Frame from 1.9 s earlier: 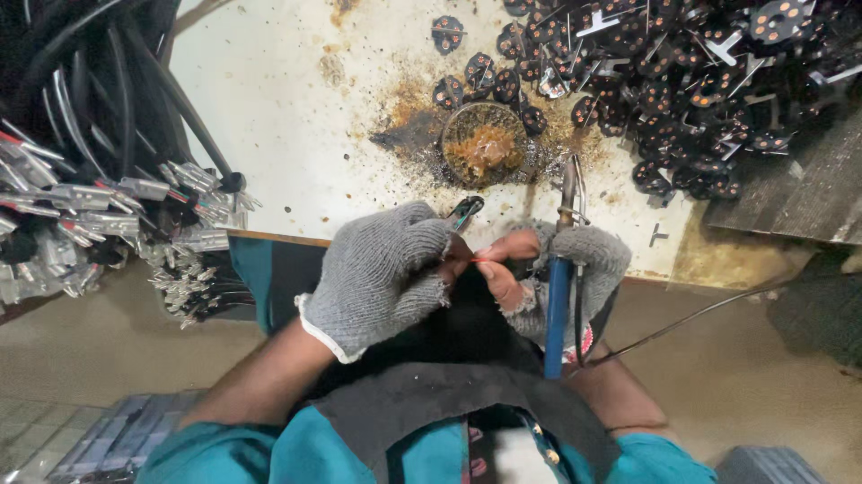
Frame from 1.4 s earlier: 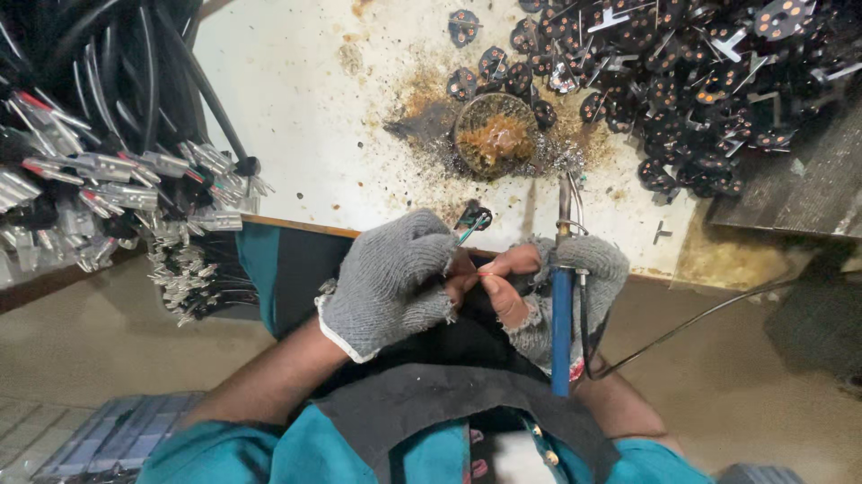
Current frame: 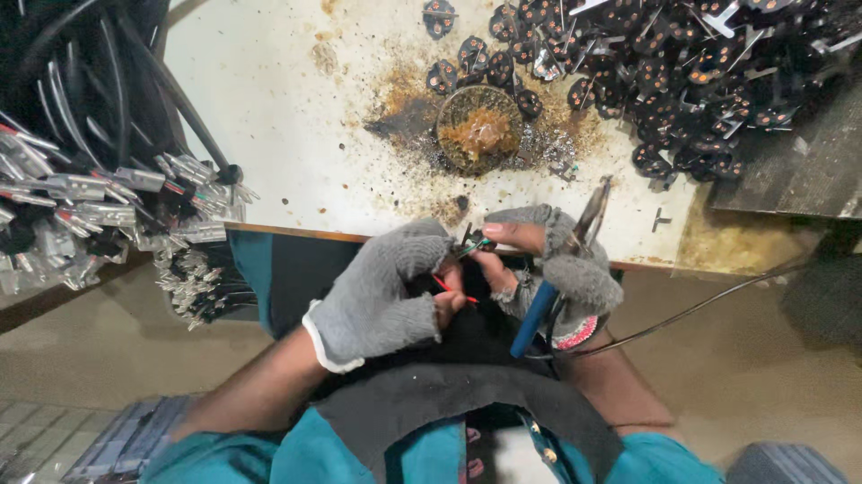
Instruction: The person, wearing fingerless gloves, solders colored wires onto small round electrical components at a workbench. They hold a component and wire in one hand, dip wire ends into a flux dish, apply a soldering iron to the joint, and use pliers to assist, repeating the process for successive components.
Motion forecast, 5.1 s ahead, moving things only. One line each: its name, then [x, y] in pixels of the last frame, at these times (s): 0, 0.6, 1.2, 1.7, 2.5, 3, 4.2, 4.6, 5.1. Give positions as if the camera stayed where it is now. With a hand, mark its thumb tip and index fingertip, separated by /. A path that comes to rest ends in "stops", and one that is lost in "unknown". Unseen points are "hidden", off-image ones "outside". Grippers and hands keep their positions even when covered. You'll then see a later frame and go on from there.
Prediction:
blue-handled soldering iron: [560, 269] [525, 243] [535, 265] [519, 297] [529, 305] [527, 305] [609, 118] [590, 229] [546, 206]
black cable with round component attached: [461, 251] [458, 213] [457, 211] [456, 203] [458, 205] [456, 204] [460, 208] stops
round black component with copper contacts: hidden hidden hidden hidden hidden hidden [530, 103] [505, 208] [499, 176]
left hand: [449, 312]/[433, 293] [450, 243]/[439, 213] [451, 225]/[444, 210] [455, 221]/[440, 213] [453, 232]/[443, 212] [455, 225]/[446, 203] [455, 219]/[443, 213] [454, 226]/[449, 210] [450, 232]/[443, 214]
right hand: [479, 251]/[486, 226] [476, 227]/[483, 209] [484, 274]/[495, 232] [487, 286]/[485, 266] [502, 297]/[495, 274] [506, 294]/[489, 277] [539, 118]/[603, 83] [516, 213]/[555, 192] [502, 189]/[513, 176]

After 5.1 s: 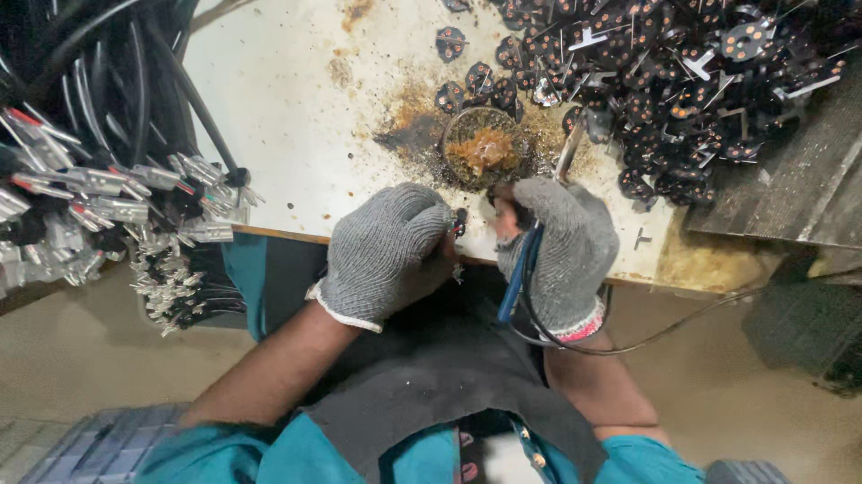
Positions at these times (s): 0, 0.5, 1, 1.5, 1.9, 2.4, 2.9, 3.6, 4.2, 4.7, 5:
blue-handled soldering iron: [537, 226] [499, 263] [531, 253] [533, 251] [543, 267] [562, 266] [531, 259] [525, 252] [534, 265] [526, 311] [550, 316]
black cable with round component attached: [458, 225] [458, 224] [461, 226] [464, 233] [464, 232] [443, 250] hidden hidden hidden hidden hidden
round black component with copper contacts: [496, 196] [494, 204] [490, 209] [492, 206] [500, 213] [500, 213] [497, 217] [478, 217] stops
black cable with red and green wires: hidden hidden hidden hidden hidden hidden hidden hidden [264, 249] [429, 313] [423, 300]
left hand: [446, 245]/[442, 228] [449, 246]/[440, 228] [451, 239]/[444, 225] [453, 252]/[448, 227] [454, 242]/[449, 231] [413, 291]/[409, 249] [595, 121]/[602, 106] [156, 104]/[108, 85] [292, 311]/[306, 304] [411, 355]/[421, 308] [457, 315]/[452, 294]
right hand: [497, 208]/[509, 197] [485, 252]/[494, 230] [483, 227]/[492, 223] [482, 224]/[494, 222] [481, 246]/[495, 219] [482, 247]/[501, 223] [507, 232]/[513, 220] [472, 231]/[492, 218] [474, 252]/[500, 218] [464, 301]/[474, 297] [479, 302]/[476, 294]

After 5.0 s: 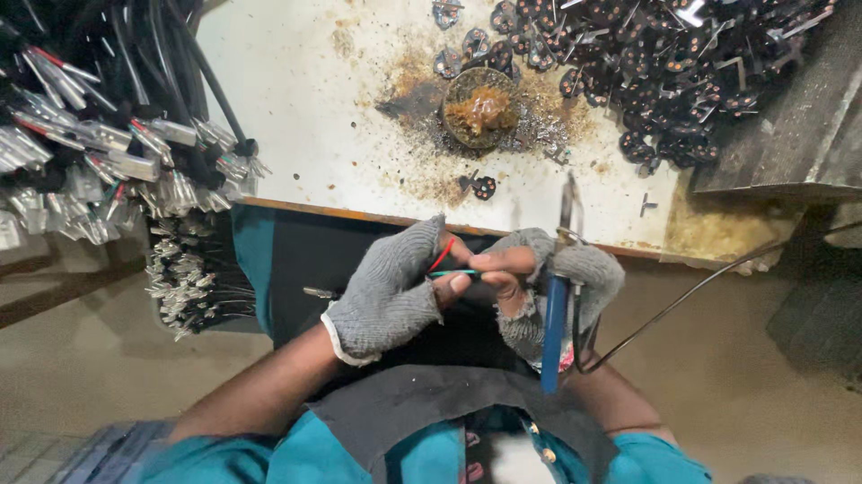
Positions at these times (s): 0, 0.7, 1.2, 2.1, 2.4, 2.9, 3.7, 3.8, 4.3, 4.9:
blue-handled soldering iron: [559, 280] [566, 265] [565, 260] [551, 216] [542, 213] [538, 230] [530, 276] [530, 277] [527, 277] [520, 290]
black cable with red and green wires: [431, 269] [435, 264] [431, 258] [413, 135] [416, 137] [418, 192] [456, 213] [456, 212] [456, 209] [460, 206]
left hand: [465, 281]/[459, 264] [467, 268]/[465, 257] [469, 269]/[459, 258] [447, 139]/[428, 134] [451, 138]/[432, 133] [449, 195]/[440, 192] [460, 225]/[455, 202] [460, 225]/[453, 203] [460, 221]/[455, 199] [458, 217]/[463, 185]
right hand: [487, 269]/[483, 261] [488, 263]/[494, 257] [485, 261]/[496, 258] [501, 189]/[510, 181] [496, 202]/[499, 177] [478, 235]/[501, 201] [507, 264]/[507, 249] [506, 265]/[508, 250] [503, 266]/[505, 250] [498, 260]/[507, 275]

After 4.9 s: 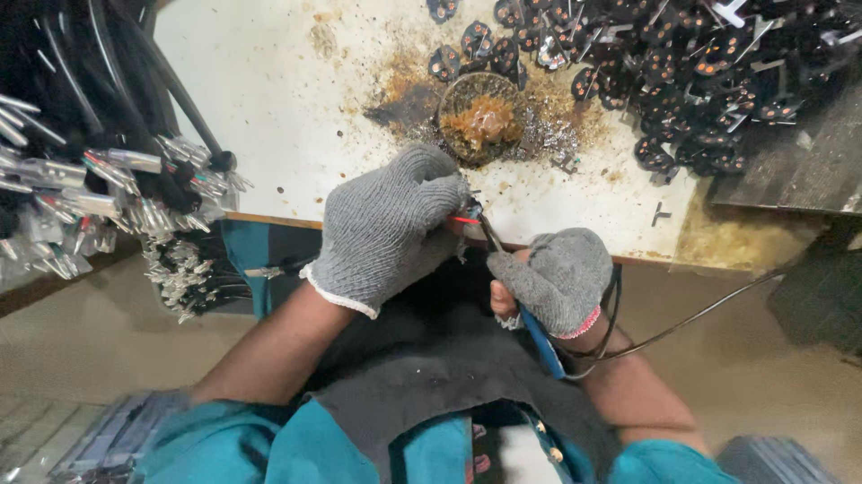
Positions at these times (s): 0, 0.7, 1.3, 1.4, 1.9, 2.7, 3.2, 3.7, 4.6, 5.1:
blue-handled soldering iron: [520, 296] [530, 292] [522, 293] [523, 292] [587, 257] [555, 224] [553, 234] [565, 242] [584, 226] [578, 231]
round black component with copper contacts: [473, 208] [473, 208] [473, 208] [473, 208] [473, 205] [474, 212] [474, 216] [460, 187] [409, 77] [399, 78]
black cable with red and green wires: [457, 219] [453, 214] [454, 214] [455, 215] [453, 212] [454, 210] [465, 228] [441, 248] [406, 141] [390, 160]
left hand: [455, 229]/[460, 199] [455, 230]/[456, 198] [456, 232]/[454, 207] [456, 232]/[454, 208] [456, 222]/[454, 200] [465, 227]/[455, 200] [457, 243]/[445, 232] [467, 263]/[456, 250] [446, 143]/[422, 141] [438, 159]/[414, 163]
right hand: [498, 265]/[506, 280] [502, 282]/[504, 264] [493, 282]/[500, 289] [495, 270]/[505, 288] [531, 244]/[551, 206] [474, 215]/[484, 210] [478, 224]/[481, 225] [486, 250]/[501, 239] [505, 206]/[552, 202] [499, 204]/[523, 206]

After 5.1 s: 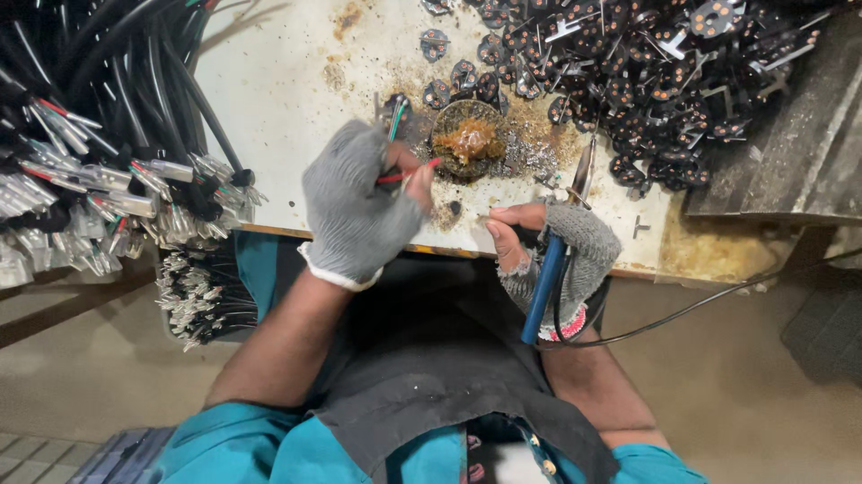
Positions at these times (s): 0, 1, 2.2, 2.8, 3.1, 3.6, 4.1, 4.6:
blue-handled soldering iron: [559, 239] [513, 251] [502, 248] [514, 286] [517, 297] [510, 309] stops
round black component with copper contacts: [397, 108] hidden [452, 214] stops
black cable with red and green wires: [389, 177] [381, 241] [441, 224] [437, 225] [443, 224] [445, 226] [297, 267] [297, 264]
left hand: [431, 176]/[410, 180] [425, 268]/[406, 256] [441, 236]/[427, 225] [445, 230]/[431, 221] [443, 235]/[431, 223] [445, 239]/[435, 220] [448, 231]/[439, 217] [449, 240]/[437, 220]
right hand: [488, 216]/[509, 218] [471, 239]/[469, 219] [449, 242]/[465, 213] [465, 294]/[485, 244] [486, 283]/[489, 265] [492, 293]/[479, 273] [485, 288]/[479, 270] [483, 288]/[495, 289]

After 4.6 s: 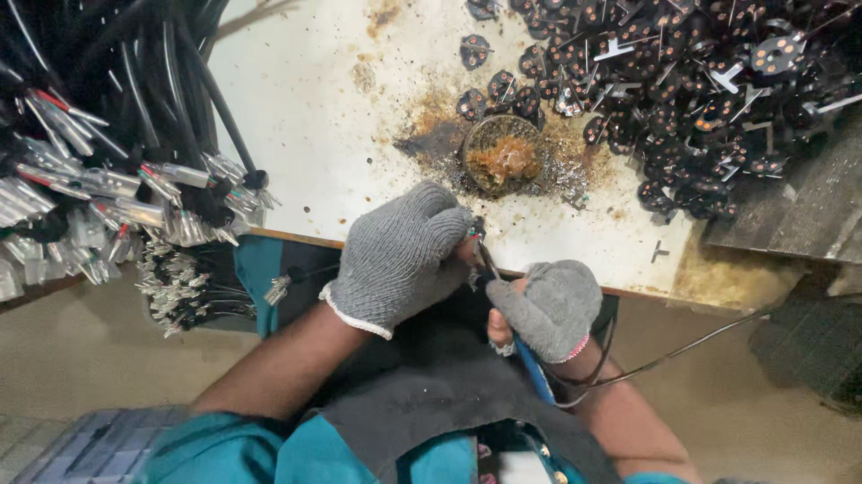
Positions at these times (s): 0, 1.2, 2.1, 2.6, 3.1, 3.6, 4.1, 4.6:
blue-handled soldering iron: [512, 320] [534, 317] [550, 275] [547, 248] [541, 288] [564, 278] [539, 278] [566, 292]
round black component with copper contacts: hidden hidden [503, 260] [521, 213] [520, 248] [525, 225] stops
left hand: [468, 256]/[459, 236] [472, 242]/[456, 234] stops
right hand: [492, 299]/[503, 300] [505, 282]/[520, 269] [517, 247]/[532, 229] [514, 238]/[522, 225] [515, 267]/[521, 271] [517, 242]/[524, 234] [488, 258]/[497, 222] [516, 252]/[516, 224]

